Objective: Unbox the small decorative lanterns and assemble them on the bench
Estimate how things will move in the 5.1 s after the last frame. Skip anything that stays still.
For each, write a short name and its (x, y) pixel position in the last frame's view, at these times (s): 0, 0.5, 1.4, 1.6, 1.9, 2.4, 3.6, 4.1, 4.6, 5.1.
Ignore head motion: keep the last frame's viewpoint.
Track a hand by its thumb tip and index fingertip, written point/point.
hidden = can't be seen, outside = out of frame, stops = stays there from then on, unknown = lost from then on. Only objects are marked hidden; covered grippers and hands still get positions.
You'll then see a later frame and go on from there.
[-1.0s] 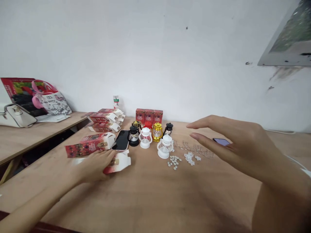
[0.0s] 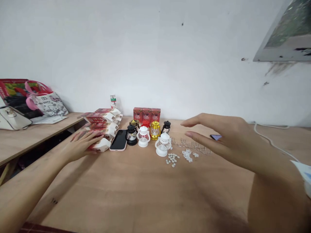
white miniature lantern: (163, 145) (163, 145) (155, 148) (157, 151) (158, 154) (159, 154) (157, 148) stops
red carton with open white flaps: (91, 146) (94, 139) stops
red carton with open white flaps: (95, 132) (96, 131) (99, 127) stops
left hand: (96, 149)/(104, 136) (103, 147)/(111, 127) (158, 158)/(152, 150) (159, 161)/(155, 151) (156, 158)/(157, 150) (155, 155)/(159, 148) (154, 143)/(154, 146) stops
right hand: (190, 132)/(182, 129) (165, 153)/(157, 128) (175, 158)/(171, 157) (183, 151)/(179, 151) (177, 144)/(175, 147) (173, 145)/(171, 146) (179, 146)/(177, 146) (220, 134)/(217, 137) (214, 145)/(213, 146) (213, 152)/(210, 154)

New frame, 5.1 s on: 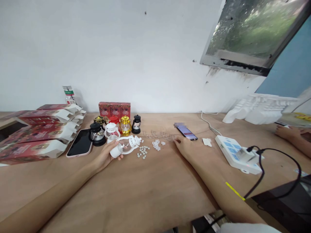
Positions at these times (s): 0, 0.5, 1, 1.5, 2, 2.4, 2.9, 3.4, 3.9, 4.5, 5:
white miniature lantern: (125, 146) (126, 145) (126, 145) (125, 145) (125, 145) (126, 145) (126, 146) (126, 148) (128, 155) (129, 157) (130, 158)
left hand: (121, 142)/(124, 143) (121, 142)/(124, 143) (122, 142)/(125, 143) (121, 141)/(126, 142) (121, 141)/(126, 142) (122, 142)/(123, 140) (122, 144)/(124, 143) (126, 151)/(120, 140) (129, 156)/(130, 145) (129, 157)/(135, 147) (131, 159)/(138, 149)
right hand: (176, 140)/(174, 142) (172, 140)/(172, 140) (173, 140)/(172, 141) (173, 140)/(172, 141) (167, 138)/(166, 139) (168, 137)/(167, 137) (147, 146)/(147, 141) (139, 153)/(139, 150) (141, 156)/(141, 156) (137, 156)/(137, 156) (137, 159)/(138, 159)

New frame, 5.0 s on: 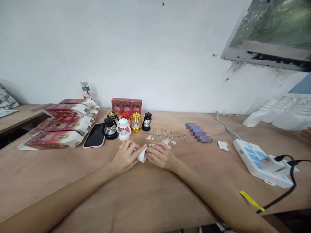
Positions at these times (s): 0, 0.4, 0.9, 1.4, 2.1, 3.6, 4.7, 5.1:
left hand: (141, 154)/(149, 145) (141, 154)/(150, 145) (139, 151)/(143, 143) (138, 150)/(143, 142) (141, 153)/(145, 143) (144, 161)/(146, 156) (143, 160)/(145, 149) (143, 164)/(149, 147)
right hand: (147, 155)/(147, 155) (148, 155)/(148, 156) (150, 150)/(151, 152) (157, 137)/(158, 139) (148, 152)/(147, 153) (151, 162)/(148, 161) (147, 164)/(146, 159) (147, 163)/(146, 158)

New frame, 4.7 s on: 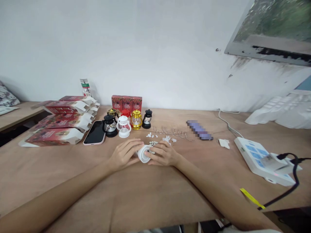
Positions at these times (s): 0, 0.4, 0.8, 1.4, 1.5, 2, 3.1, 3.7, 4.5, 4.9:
white miniature lantern: (142, 153) (143, 154) (143, 152) (143, 152) (143, 152) (142, 150) (139, 145) (140, 146) (141, 151) (141, 154)
left hand: (143, 157)/(145, 146) (143, 161)/(149, 145) (140, 157)/(148, 143) (139, 158)/(147, 143) (139, 157)/(147, 142) (138, 155)/(146, 140) (136, 152)/(142, 136) (136, 153)/(143, 137) (137, 158)/(146, 143) (139, 160)/(146, 147)
right hand: (147, 161)/(146, 156) (147, 160)/(146, 156) (146, 158)/(148, 151) (145, 158)/(148, 152) (145, 158)/(148, 151) (152, 150)/(150, 150) (162, 139)/(157, 137) (152, 141)/(148, 138) (149, 152)/(147, 154) (148, 155)/(147, 156)

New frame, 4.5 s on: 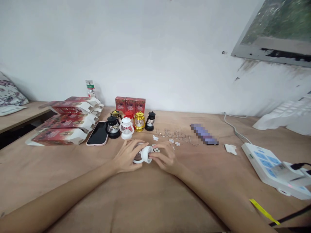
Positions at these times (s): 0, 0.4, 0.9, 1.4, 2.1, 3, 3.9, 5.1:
white miniature lantern: (143, 154) (143, 157) (143, 158) (143, 156) (139, 147) (143, 154) stops
left hand: (139, 160)/(148, 145) (141, 163)/(148, 150) (143, 163)/(148, 152) (143, 161)/(148, 149) (138, 152)/(141, 141) (140, 158)/(146, 146) stops
right hand: (152, 156)/(150, 157) (151, 158)/(150, 159) (150, 159)/(150, 160) (150, 159)/(149, 158) (157, 147)/(157, 151) (149, 156)/(149, 159) (153, 155)/(152, 160) (150, 158)/(146, 159)

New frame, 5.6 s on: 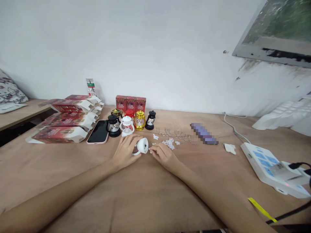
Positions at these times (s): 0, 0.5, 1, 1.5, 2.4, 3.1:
white miniature lantern: (140, 146) (141, 146) (140, 146) (140, 146) (142, 126) (140, 129)
left hand: (139, 151)/(143, 140) (139, 151)/(143, 139) (143, 151)/(143, 137) (141, 152)/(140, 136) (146, 134)/(152, 131) (143, 149)/(154, 147)
right hand: (153, 149)/(151, 151) (157, 145)/(157, 148) (164, 140)/(162, 142) (162, 141)/(159, 142) (149, 152)/(147, 152) (153, 147)/(150, 147)

